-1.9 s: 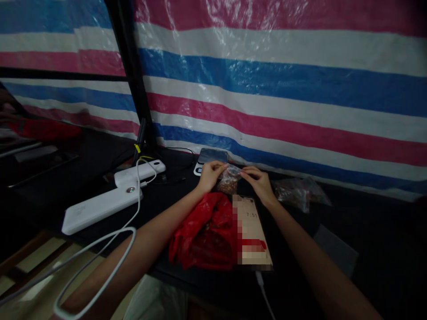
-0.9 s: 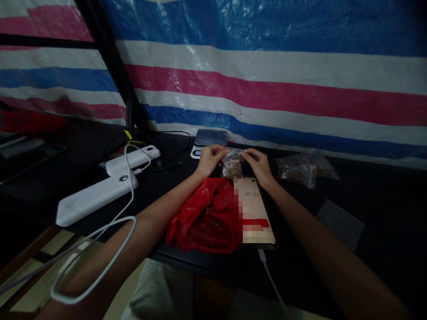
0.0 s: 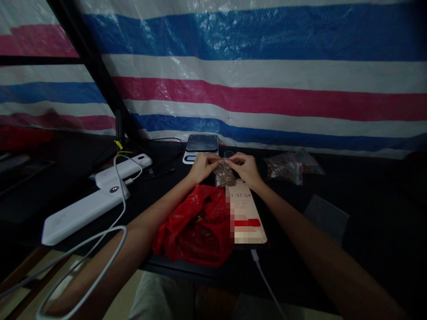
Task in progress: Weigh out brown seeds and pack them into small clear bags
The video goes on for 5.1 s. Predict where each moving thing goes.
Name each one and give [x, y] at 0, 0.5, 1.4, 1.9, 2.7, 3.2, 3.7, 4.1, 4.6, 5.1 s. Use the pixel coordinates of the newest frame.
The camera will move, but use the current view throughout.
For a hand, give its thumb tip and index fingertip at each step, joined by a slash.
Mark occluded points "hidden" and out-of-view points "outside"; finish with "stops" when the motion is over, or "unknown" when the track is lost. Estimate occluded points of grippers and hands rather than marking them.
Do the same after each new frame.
small clear bag filled with seeds: [224, 173] [225, 170] [287, 177] stops
small clear zip bag: [326, 219] [326, 219] [326, 214] [216, 139] [205, 142] [203, 141] [205, 140] [205, 147] [213, 155] [219, 156]
left hand: [222, 161]/[223, 162] [224, 156]/[224, 163] [213, 150]/[217, 159] [215, 153]/[215, 158] [213, 151]/[213, 157] [210, 152]/[212, 158] [209, 153]/[208, 160] [213, 156]/[214, 149] [225, 163]/[217, 142] [228, 168]/[223, 146]
right hand: [226, 160]/[226, 163] [227, 155]/[226, 158] [325, 229]/[320, 229] [226, 140]/[222, 140] [215, 149]/[212, 147] [215, 148]/[213, 148] [212, 151]/[212, 150] [220, 149]/[219, 146] [219, 155]/[216, 152] [241, 178]/[238, 155]

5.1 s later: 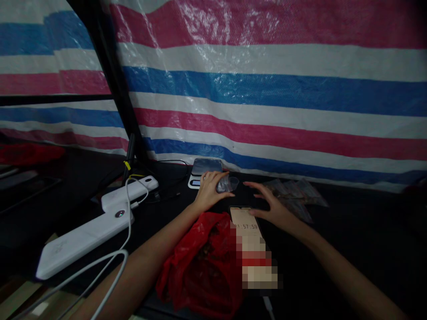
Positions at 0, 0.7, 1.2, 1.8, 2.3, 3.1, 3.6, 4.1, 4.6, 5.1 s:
small clear zip bag: [226, 184] [228, 187] [224, 188] [222, 185] [212, 158] [207, 166] stops
small clear plastic cup: hidden hidden hidden hidden [233, 183] [238, 182] [207, 269] [229, 245] [226, 214] [216, 205]
red plastic bag of seeds: [202, 264] [202, 264] [202, 264] [202, 264] [202, 264] [197, 282] [190, 256] [197, 248] [192, 244] [182, 243]
left hand: [234, 196]/[229, 173] [237, 201]/[231, 179] [237, 199]/[231, 178] [235, 196]/[228, 178] [221, 167]/[217, 155] [218, 226]/[219, 215] [201, 199]/[200, 197] [195, 197]/[207, 196] [203, 210]/[210, 198] [204, 197]/[207, 193]
right hand: [248, 208]/[244, 184] [264, 203]/[258, 191] [225, 186]/[224, 186] [228, 184]/[226, 185] [235, 184]/[237, 175] [239, 189]/[240, 179] [212, 286]/[208, 264] [233, 254]/[232, 241] [224, 222]/[225, 209] [220, 210]/[217, 199]

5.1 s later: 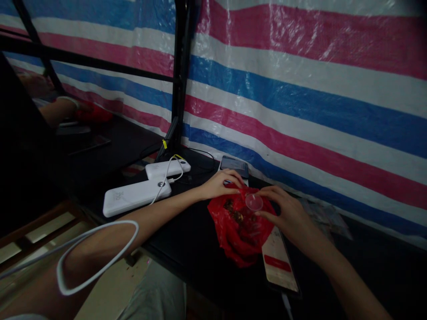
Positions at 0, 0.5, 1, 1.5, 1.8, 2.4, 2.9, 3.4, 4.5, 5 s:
small clear zip bag: [235, 166] [235, 166] [235, 166] [235, 166] [235, 166] [235, 166] [235, 166] [235, 166] [242, 166] [248, 161]
small clear plastic cup: [254, 203] [247, 212] [242, 207] [243, 212] [227, 250] [248, 210] [240, 208] [239, 203] [255, 186] [265, 163]
red plastic bag of seeds: [240, 224] [240, 221] [236, 214] [235, 213] [233, 217] [240, 209] [231, 207] [234, 202] stops
left hand: [242, 192]/[245, 190] [238, 187]/[239, 187] [232, 178]/[233, 180] [233, 192]/[236, 168] [235, 200]/[233, 193] [233, 191]/[233, 177] [230, 188]/[224, 196] [233, 183]/[233, 179] [243, 172]/[245, 160] [256, 169]/[258, 159]
right hand: [257, 208]/[255, 197] [254, 216]/[248, 203] [245, 215]/[242, 202] [246, 224]/[243, 209] [234, 264]/[227, 240] [251, 212]/[249, 206] [246, 211]/[238, 205] [238, 206]/[235, 198] [258, 191]/[254, 181] [267, 166]/[266, 159]

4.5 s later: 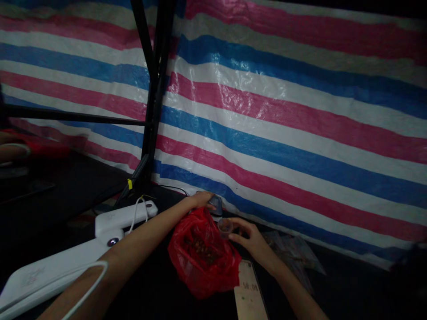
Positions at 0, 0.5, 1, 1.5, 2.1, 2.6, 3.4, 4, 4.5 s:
small clear zip bag: [215, 203] [219, 198] [218, 197] [218, 194] [215, 190] [215, 192] [215, 193] [214, 193] [212, 196]
small clear plastic cup: [225, 228] [234, 199] [228, 194] [229, 191] [227, 186] [226, 188] [228, 189] [229, 184] [235, 218]
left hand: [217, 210]/[218, 196] [225, 207]/[227, 195] [226, 205]/[227, 199] [226, 200]/[229, 195] [224, 195]/[228, 191] [223, 196]/[227, 192] [223, 199]/[228, 193] [222, 195]/[227, 189] [216, 203]/[218, 188]
right hand: [228, 235]/[224, 222] [235, 203]/[235, 195] [229, 196]/[228, 194] [231, 192]/[228, 188] [229, 186]/[226, 185] [227, 188]/[221, 186] [229, 192]/[224, 186] [231, 188]/[221, 178] [237, 224]/[227, 210]

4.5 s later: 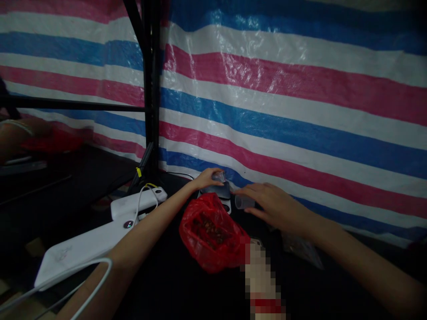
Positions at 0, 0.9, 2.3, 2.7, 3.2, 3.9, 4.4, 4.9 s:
small clear zip bag: [220, 180] [216, 188] stops
small clear plastic cup: [244, 202] [218, 288] [210, 279] [209, 280] [221, 250] hidden hidden [209, 243]
red plastic bag of seeds: [211, 233] [205, 256] [203, 251] [202, 256] [207, 244] [211, 241] [209, 236] [203, 232]
left hand: [224, 187]/[225, 173] [213, 213]/[214, 215] [212, 201]/[214, 201] [170, 216]/[186, 202] [178, 241]/[185, 248] [191, 244]/[193, 203] [195, 236]/[200, 228] [188, 232]/[197, 226]
right hand: [245, 207]/[234, 194] [224, 305]/[208, 275] [220, 286]/[206, 271] [217, 288]/[204, 269] [224, 257]/[221, 243] [229, 247]/[221, 240] [228, 242]/[220, 237] [214, 251]/[206, 238]

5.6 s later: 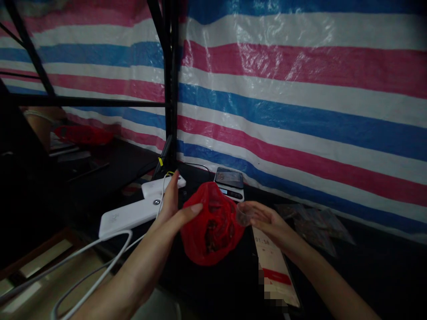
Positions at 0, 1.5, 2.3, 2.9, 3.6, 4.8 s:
small clear zip bag: [230, 177] [238, 166] [233, 181] stops
small clear plastic cup: [244, 214] [248, 161] [226, 226] [226, 242] [237, 239] [243, 245]
red plastic bag of seeds: hidden [205, 230] [205, 230] [207, 243] [226, 242] [223, 252]
right hand: [249, 219]/[239, 206] [251, 161]/[244, 158] [230, 232]/[224, 217] [230, 246]/[225, 232] [240, 244]/[237, 235] [254, 253]/[244, 239]

